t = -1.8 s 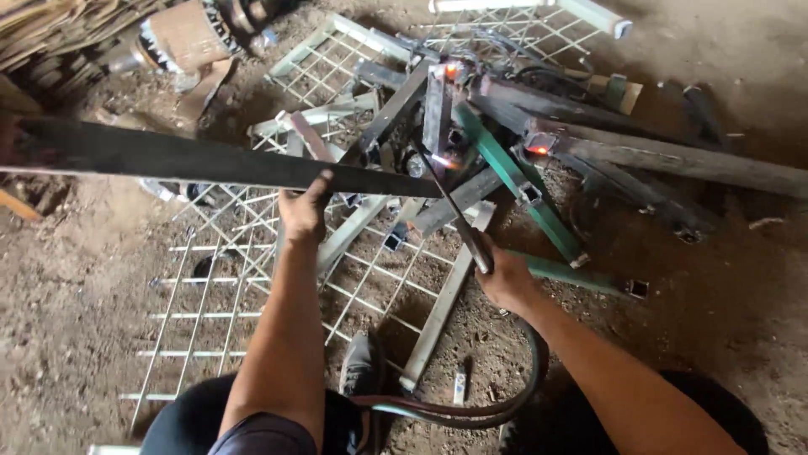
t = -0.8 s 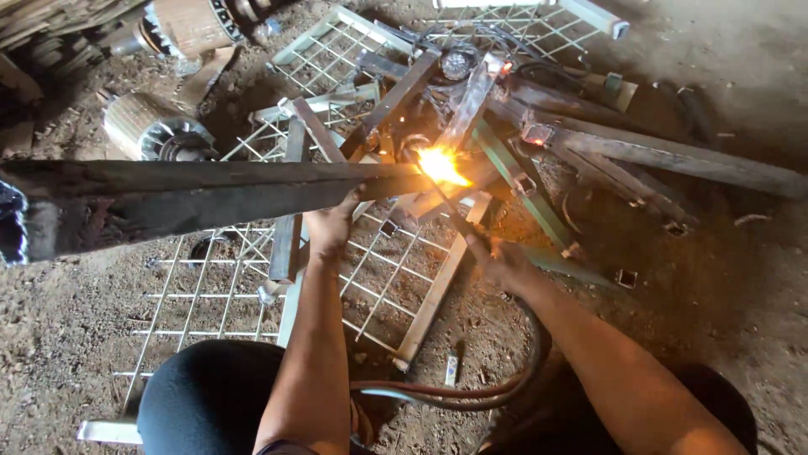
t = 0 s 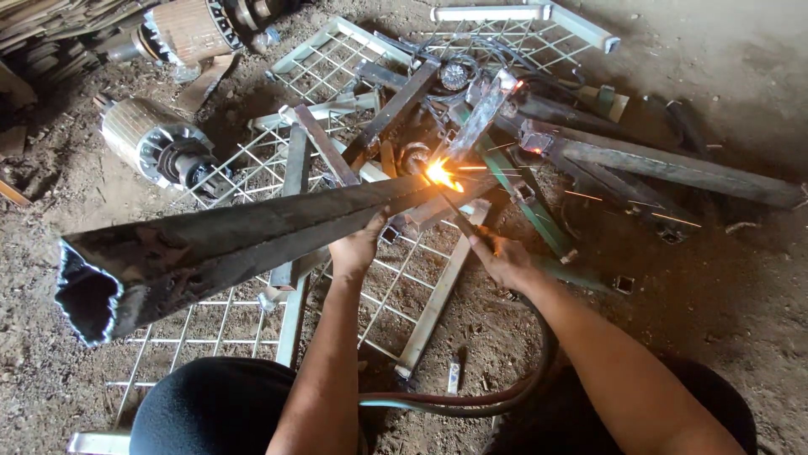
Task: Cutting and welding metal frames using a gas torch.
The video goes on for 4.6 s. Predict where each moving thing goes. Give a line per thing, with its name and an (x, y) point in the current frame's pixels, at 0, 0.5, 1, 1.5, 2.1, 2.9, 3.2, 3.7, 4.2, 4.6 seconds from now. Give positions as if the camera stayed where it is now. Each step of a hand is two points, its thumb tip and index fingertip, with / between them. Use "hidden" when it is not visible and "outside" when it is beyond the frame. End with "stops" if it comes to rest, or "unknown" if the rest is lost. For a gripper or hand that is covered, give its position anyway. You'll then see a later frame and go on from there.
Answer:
right hand: (473, 241)/(485, 230) (468, 241)/(479, 227) (468, 246)/(483, 231) (468, 244)/(483, 229) (471, 243)/(484, 232) (470, 244)/(484, 228) (471, 244)/(487, 231) (471, 246)/(484, 233) (471, 249)/(490, 239) (469, 248)/(483, 249)

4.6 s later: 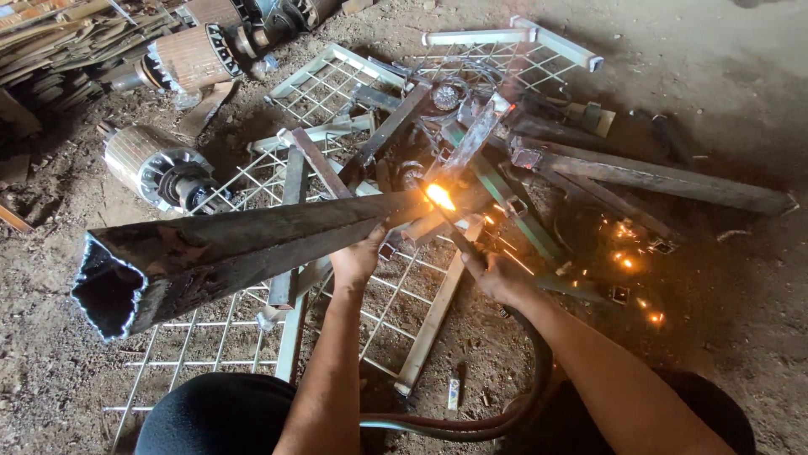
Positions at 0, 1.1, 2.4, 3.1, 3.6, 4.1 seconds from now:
long dark square steel tube: (270, 238) (259, 232) (255, 227) stops
left hand: (387, 222)/(379, 213) (386, 217)/(372, 207) (384, 213)/(367, 204) stops
right hand: (464, 256)/(478, 258) (466, 254)/(492, 264) (472, 254)/(486, 244) (473, 258)/(493, 264) (474, 257)/(492, 265) (476, 260)/(498, 277)

